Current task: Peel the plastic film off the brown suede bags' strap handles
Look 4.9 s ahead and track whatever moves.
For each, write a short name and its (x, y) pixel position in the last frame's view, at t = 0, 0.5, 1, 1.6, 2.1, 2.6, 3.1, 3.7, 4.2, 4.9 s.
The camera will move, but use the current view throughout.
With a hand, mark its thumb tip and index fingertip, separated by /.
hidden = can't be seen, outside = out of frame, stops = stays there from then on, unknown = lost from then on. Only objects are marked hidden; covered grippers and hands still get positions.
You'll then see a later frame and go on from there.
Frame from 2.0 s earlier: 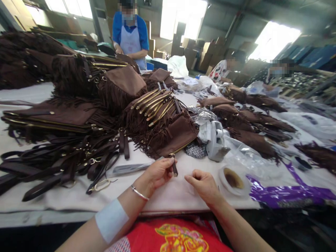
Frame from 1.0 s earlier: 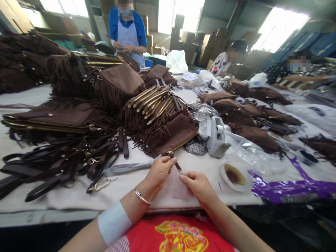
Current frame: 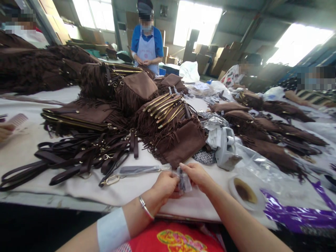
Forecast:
brown fringed suede bag: (183, 143) (184, 142) (181, 145) (181, 147) (182, 148) (182, 151) (183, 152) (181, 150) stops
small clear plastic sleeve: (184, 182) (169, 176) (171, 179) (171, 176) (169, 180) (167, 183) (169, 180) (172, 177) stops
left hand: (186, 176)/(182, 181) (170, 159)/(169, 165) unknown
right hand: (179, 166)/(184, 175) (170, 164)/(172, 168) (171, 168)/(172, 173) (176, 175)/(171, 176) (173, 178)/(171, 179) (172, 178)/(171, 181) (175, 179)/(174, 181) (217, 170)/(212, 163) unknown

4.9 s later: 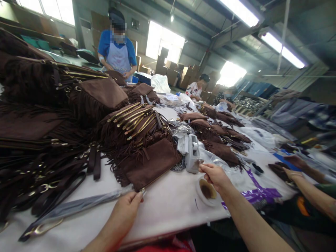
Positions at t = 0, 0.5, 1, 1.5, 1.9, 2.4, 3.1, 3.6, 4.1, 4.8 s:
brown fringed suede bag: (150, 162) (149, 167) (150, 168) (150, 169) (152, 167) (151, 166) (151, 167) (147, 171) (147, 172) (147, 174)
small clear plastic sleeve: (142, 192) (143, 197) (142, 202) (146, 203) (145, 201) (143, 202) (141, 200) (143, 203) (145, 197) (145, 199)
left hand: (142, 192)/(143, 202) (143, 198)/(143, 210) (143, 204)/(144, 212) (143, 211)/(145, 215) (143, 204)/(142, 212) (142, 201)/(141, 210) (141, 204)/(139, 213) (144, 203)/(144, 216) (144, 200)/(143, 212) (147, 203)/(146, 214)
right hand: (201, 165)/(200, 169) (196, 176)/(195, 179) (144, 198)/(151, 205) (148, 205)/(153, 204) (149, 205)/(154, 208) (145, 202)/(145, 203) (142, 201)/(141, 202) (141, 205)/(145, 210) (145, 192)/(143, 196) (149, 194)/(146, 201)

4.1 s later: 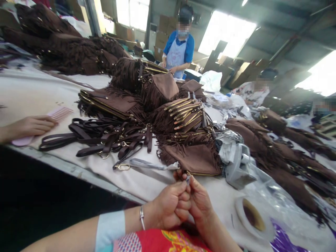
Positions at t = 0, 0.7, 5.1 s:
stack of brown fringed bags with gold zippers: (184, 119) (184, 119) (189, 129)
left hand: (188, 182)/(185, 190) (190, 185)/(187, 194) (145, 128)/(161, 122)
right hand: (189, 176)/(185, 178) (193, 179)/(187, 184) (166, 136)/(160, 128)

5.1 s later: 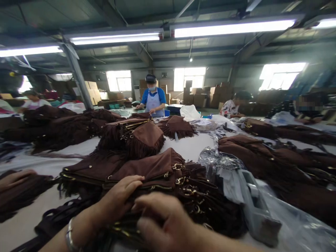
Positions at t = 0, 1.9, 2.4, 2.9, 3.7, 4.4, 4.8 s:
stack of brown fringed bags with gold zippers: (171, 190) hidden (188, 176) (181, 167) (180, 165) (181, 177) (187, 177)
brown wrist strap with gold clasp: hidden hidden hidden hidden hidden (194, 209) (212, 224)

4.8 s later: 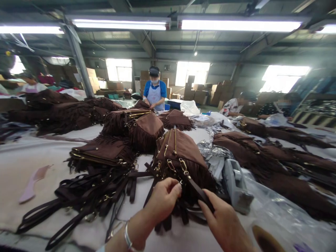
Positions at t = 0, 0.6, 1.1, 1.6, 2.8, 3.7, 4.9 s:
brown wrist strap with gold clasp: (200, 193) (192, 218) (220, 201) hidden (185, 202) (184, 211) (178, 207)
long clear plastic sleeve: hidden hidden hidden hidden hidden (194, 233) (190, 216)
left hand: (180, 185)/(181, 187) (189, 188)/(190, 197) (182, 155)/(183, 154) (180, 198)/(178, 209) (195, 205)/(189, 212) (196, 219)/(192, 215) (188, 225)/(184, 233)
right hand: (203, 201)/(201, 190) (189, 241)/outside (225, 218)/(217, 230) unknown

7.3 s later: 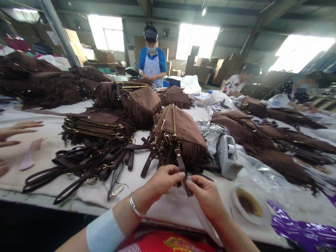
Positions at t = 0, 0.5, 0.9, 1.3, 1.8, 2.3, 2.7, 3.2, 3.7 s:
brown wrist strap with gold clasp: (184, 175) (188, 176) (187, 171) (185, 164) (177, 175) (178, 178) (170, 174) (174, 177) (178, 164)
long clear plastic sleeve: (200, 210) (199, 203) (187, 176) (185, 166) (177, 174) (177, 178) (170, 173) (179, 155) (178, 157)
left hand: (185, 171)/(183, 175) (185, 141)/(188, 143) (188, 137)/(192, 144) (185, 149)/(186, 154) (184, 158)/(183, 163) (183, 149)/(184, 155) (183, 149)/(183, 151) (185, 152)/(184, 159) (181, 159)/(182, 160)
right hand: (186, 181)/(184, 185) (190, 172)/(187, 178) (187, 147)/(183, 150) (186, 139)/(184, 143) (180, 147)/(178, 134) (181, 151)/(176, 142) (183, 142)/(182, 147) (185, 139)/(184, 145) (180, 148)/(174, 150)

